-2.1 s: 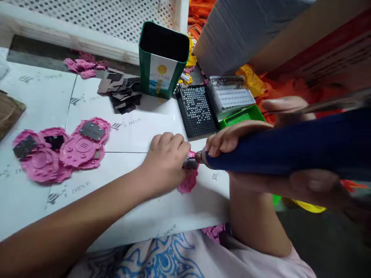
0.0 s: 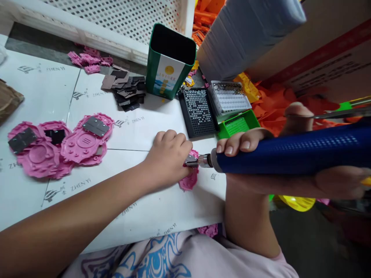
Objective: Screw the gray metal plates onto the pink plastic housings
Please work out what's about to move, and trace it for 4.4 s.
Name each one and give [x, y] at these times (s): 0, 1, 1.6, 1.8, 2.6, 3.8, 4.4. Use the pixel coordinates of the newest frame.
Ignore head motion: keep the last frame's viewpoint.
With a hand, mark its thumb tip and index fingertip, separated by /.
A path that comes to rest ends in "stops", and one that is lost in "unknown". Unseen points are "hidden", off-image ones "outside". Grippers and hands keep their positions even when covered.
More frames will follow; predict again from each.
blue electric screwdriver: hidden [322, 122] [338, 63] [338, 63] [363, 62] [297, 152] [362, 155]
left hand: [189, 165]/[186, 153] [190, 165]/[186, 153] [190, 165]/[185, 153] [190, 165]/[185, 153] [191, 166]/[185, 152] [191, 162]/[183, 149] [191, 163]/[186, 146]

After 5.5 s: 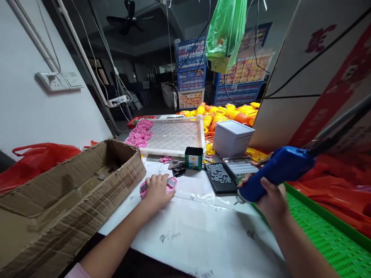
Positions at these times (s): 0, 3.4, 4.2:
blue electric screwdriver: [277, 171] [283, 168] [289, 165]
pink plastic housing: hidden [153, 136] [201, 202]
left hand: [174, 190]/[169, 178] [166, 142]/[163, 138] [203, 226]/[201, 216]
right hand: [259, 178]/[253, 168] [263, 170]/[269, 169] [263, 172]/[261, 167]

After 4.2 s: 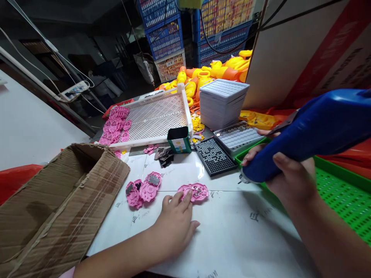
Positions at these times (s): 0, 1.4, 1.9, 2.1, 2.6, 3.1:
blue electric screwdriver: [307, 133] [325, 125] [322, 128] [325, 125] [316, 109] [275, 102]
pink plastic housing: [194, 193] [198, 191] [199, 190] [200, 191] [220, 198] [221, 196]
gray metal plate: hidden [193, 183] [199, 186] [203, 190] [222, 198] [222, 196]
left hand: [198, 224]/[196, 208] [195, 185]/[193, 184] [200, 188]/[202, 184] [203, 196]/[204, 191] [222, 200]/[225, 196] [221, 200]/[226, 195]
right hand: [266, 152]/[261, 141] [273, 150]/[263, 137] [274, 150]/[266, 133] [273, 150]/[265, 141] [265, 134]/[259, 138] [246, 116]/[247, 108]

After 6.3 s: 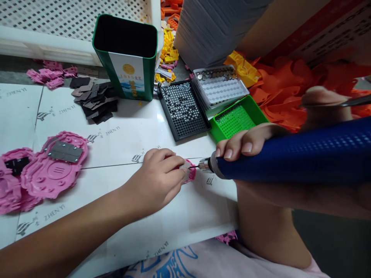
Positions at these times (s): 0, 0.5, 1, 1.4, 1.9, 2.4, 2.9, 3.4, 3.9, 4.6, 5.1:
blue electric screwdriver: hidden hidden hidden hidden hidden outside outside outside hidden [301, 170] [296, 196]
left hand: [182, 175]/[188, 175] [186, 175]/[188, 178] [184, 176]/[191, 174] [189, 178]/[187, 164] [182, 178]/[184, 168] [185, 179]/[186, 167] [180, 176]/[186, 166] [182, 176]/[183, 165] [183, 177]/[182, 167] stops

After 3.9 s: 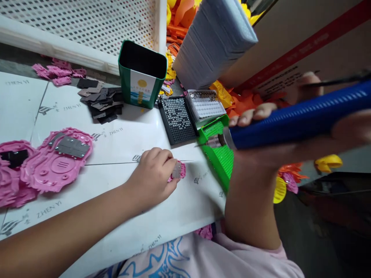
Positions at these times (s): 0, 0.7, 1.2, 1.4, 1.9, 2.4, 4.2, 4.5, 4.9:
blue electric screwdriver: [299, 120] [254, 161] [253, 179] [253, 186] [277, 117] [270, 90] hidden [243, 157] [270, 109]
left hand: [177, 175]/[176, 167] [179, 175]/[176, 167] [179, 175]/[176, 169] [178, 175]/[176, 170] [174, 178]/[183, 168] [181, 187]/[174, 166] [179, 181]/[177, 160] [179, 180]/[177, 161] [179, 189]/[177, 163]
right hand: [365, 101]/[299, 86] [334, 175]/[259, 136] unknown

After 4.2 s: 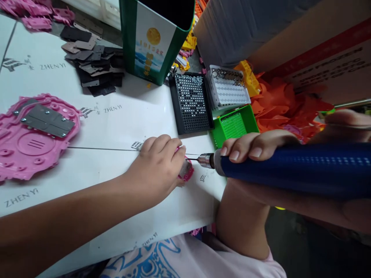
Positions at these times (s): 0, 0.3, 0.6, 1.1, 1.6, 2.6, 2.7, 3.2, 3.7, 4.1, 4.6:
blue electric screwdriver: hidden [316, 168] outside outside outside [305, 193] [309, 196] [332, 213] hidden hidden hidden
pink plastic housing: [184, 168] [184, 168] [183, 169] [184, 171] [184, 171] [185, 167] [186, 168] [187, 168] [183, 165] [177, 167] [23, 97]
gray metal plate: [185, 169] [184, 168] [184, 169] [185, 171] [186, 171] [186, 166] [187, 167] [188, 167] [185, 163] [179, 165] [28, 89]
left hand: [183, 176]/[183, 152] [183, 175]/[183, 153] [181, 184]/[183, 155] [176, 179]/[183, 159] [182, 180]/[181, 160] [183, 177]/[180, 156] [183, 177]/[180, 156] [182, 177]/[179, 155] [182, 177]/[180, 154] [185, 192]/[170, 165] outside

